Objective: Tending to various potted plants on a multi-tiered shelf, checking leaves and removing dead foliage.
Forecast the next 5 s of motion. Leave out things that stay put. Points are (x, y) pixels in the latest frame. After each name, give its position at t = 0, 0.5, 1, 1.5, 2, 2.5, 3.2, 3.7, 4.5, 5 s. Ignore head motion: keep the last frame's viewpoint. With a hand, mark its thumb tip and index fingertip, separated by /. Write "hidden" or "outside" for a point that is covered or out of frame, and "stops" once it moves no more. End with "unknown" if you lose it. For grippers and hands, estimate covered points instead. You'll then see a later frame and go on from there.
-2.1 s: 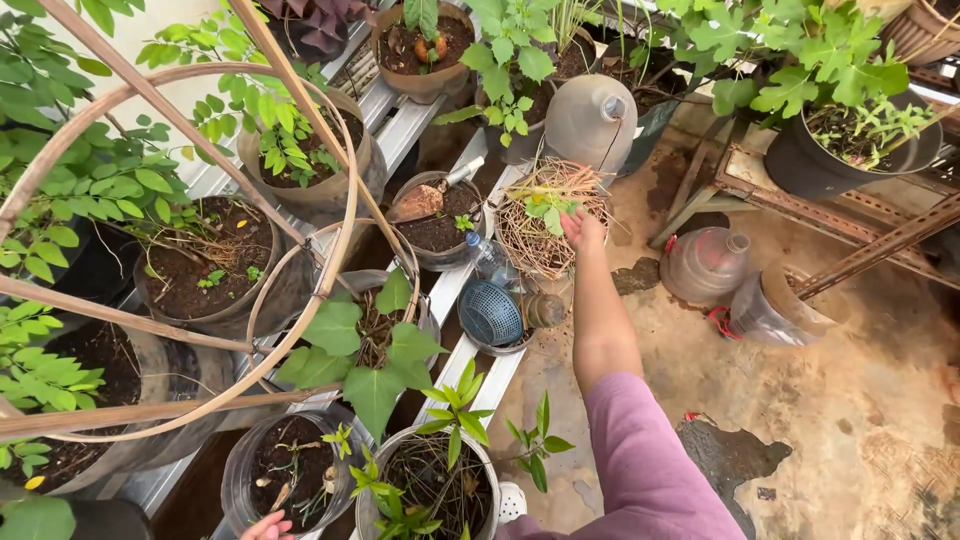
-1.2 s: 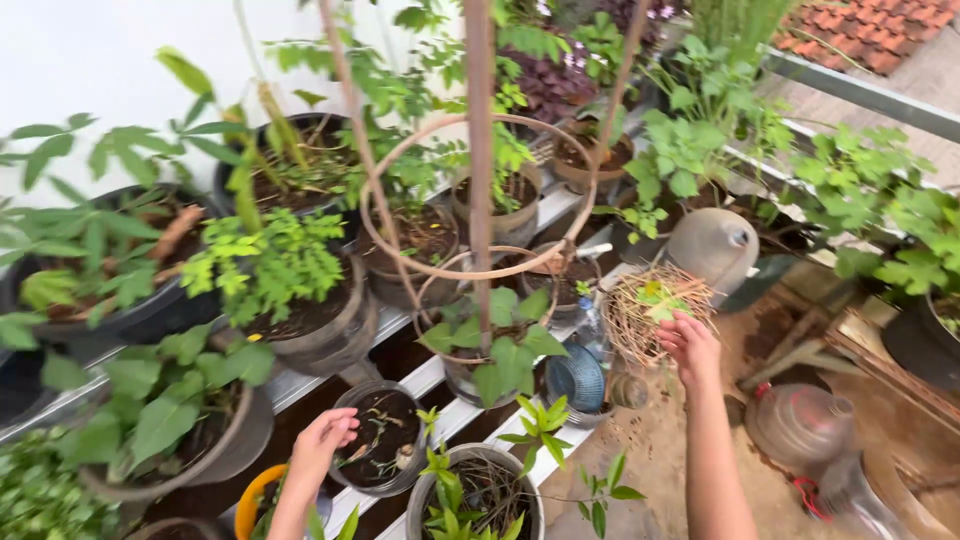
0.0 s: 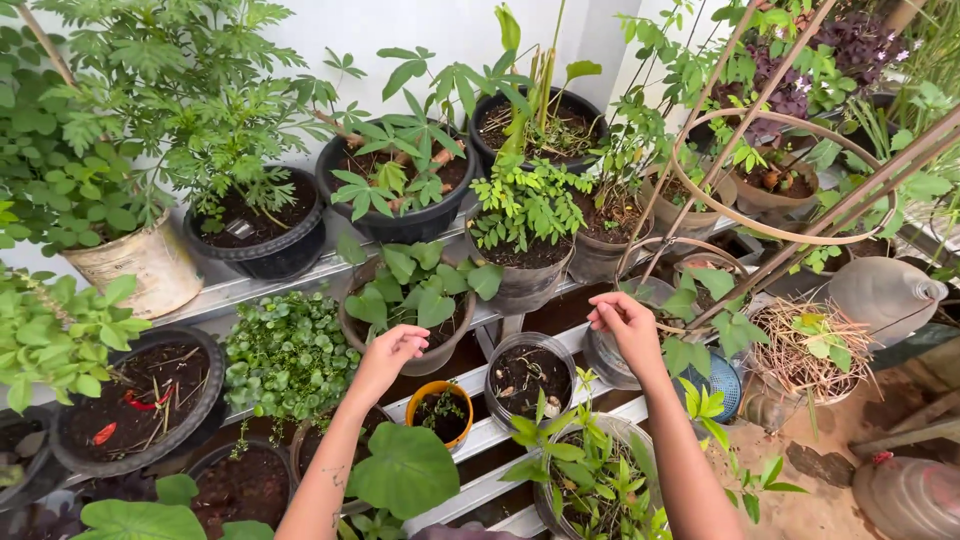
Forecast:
left hand: (419, 340)/(426, 333) (406, 329)/(415, 323) (403, 310)/(411, 305) (431, 266)/(436, 262) (485, 169)/(486, 159) (473, 147)/(477, 147) (482, 164)/(472, 172) (472, 171)/(471, 175) (471, 173)/(452, 167) (469, 169)/(448, 165)
right hand: (600, 305)/(592, 301) (596, 299)/(589, 296) (583, 298)/(576, 296) (580, 259)/(574, 259) (571, 168)/(567, 165) (565, 141)/(560, 138) (567, 155)/(585, 151) (567, 163)/(577, 160) (546, 135)/(543, 135) (527, 125)/(528, 118)

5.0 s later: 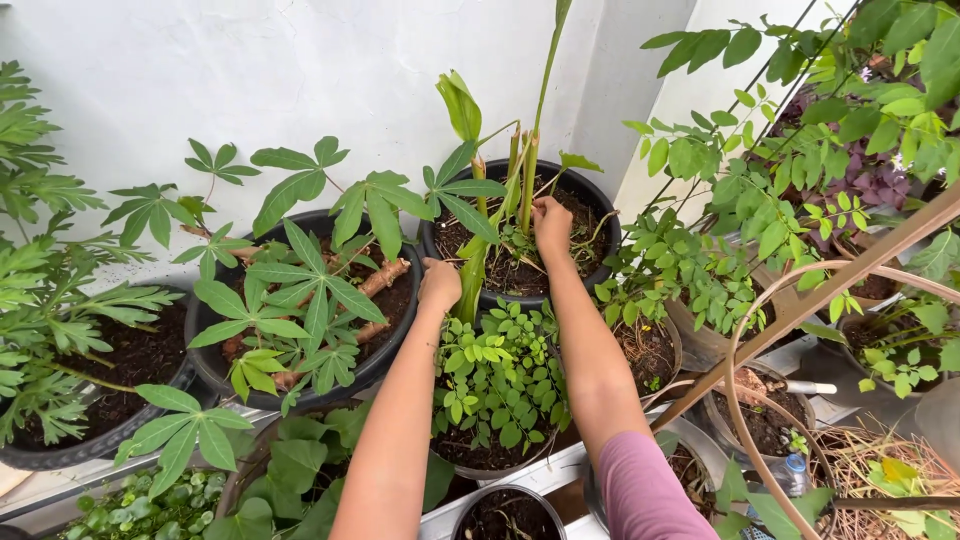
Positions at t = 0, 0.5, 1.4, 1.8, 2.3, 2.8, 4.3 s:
dry brown leaf with thin stalk: (546, 191) (555, 198) (548, 220) (560, 205) (572, 209) (556, 224) outside
left hand: (447, 269)/(418, 258) (446, 272)/(418, 255) (449, 267)/(420, 261) (448, 269)/(420, 260) (449, 268)/(421, 259) (449, 268)/(420, 259) outside
right hand: (534, 207)/(536, 197) (578, 189)/(578, 192) (546, 223)/(548, 224) (564, 189)/(564, 192) (583, 187)/(583, 196) (548, 205)/(543, 208) outside

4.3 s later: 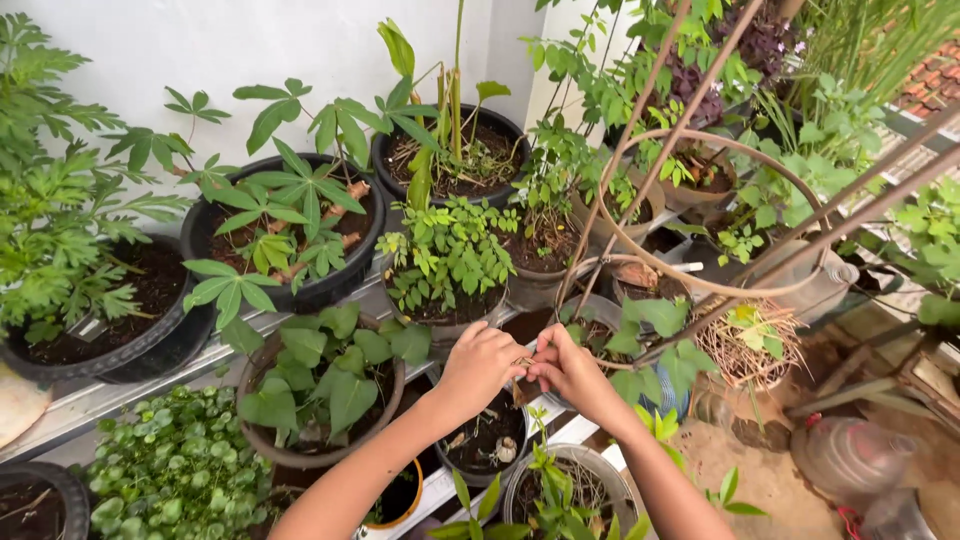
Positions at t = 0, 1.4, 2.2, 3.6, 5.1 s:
dry brown leaf with thin stalk: (521, 375) (884, 448) (837, 451) hidden hidden
left hand: (525, 374)/(525, 355) (652, 461)/(649, 442) (640, 479)/(632, 461) unknown
right hand: (535, 366)/(542, 352) (895, 469)/(899, 462) (842, 437)/(839, 436) (794, 415)/(785, 412) (562, 515)/(546, 496)

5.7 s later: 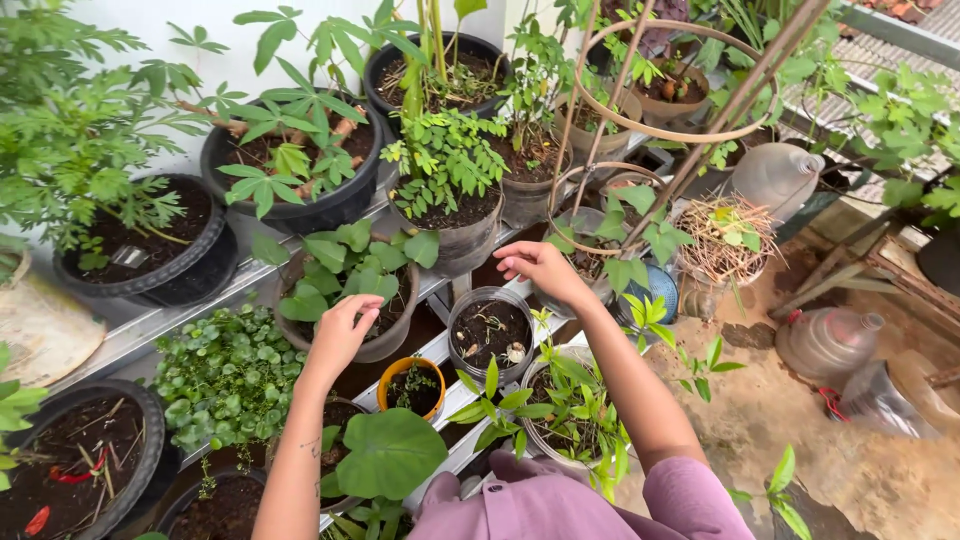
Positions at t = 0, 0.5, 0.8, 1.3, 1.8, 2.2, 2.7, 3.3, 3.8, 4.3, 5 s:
left hand: (377, 311)/(379, 298) (379, 249)/(382, 240) (408, 200)/(409, 193) (406, 198)/(408, 191) (380, 239)/(379, 233) (376, 249)/(377, 242) (379, 255)/(379, 248) (380, 262)/(380, 255) (380, 258)/(379, 251) (375, 254)/(375, 249) (374, 242)/(373, 237)
right hand: (507, 262)/(496, 256) (501, 169)/(492, 162) (492, 109)/(485, 103) (456, 56)/(451, 49) (446, 54)/(438, 42) (432, 51)/(427, 43) (436, 28)/(431, 9) (436, 38)/(435, 35) (451, 58)/(452, 62) (462, 43)/(457, 41) (446, 16)/(439, 17)

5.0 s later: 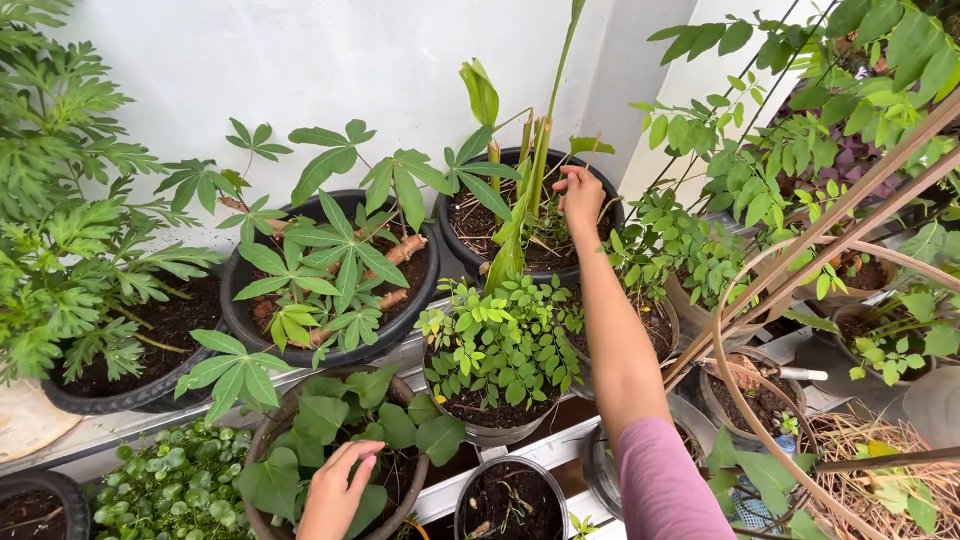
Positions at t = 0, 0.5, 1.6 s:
left hand: (375, 460)/(379, 446) (371, 450)/(373, 437) (463, 352)/(468, 341)
right hand: (570, 171)/(561, 167) (555, 166)/(556, 144) (591, 178)/(585, 188)

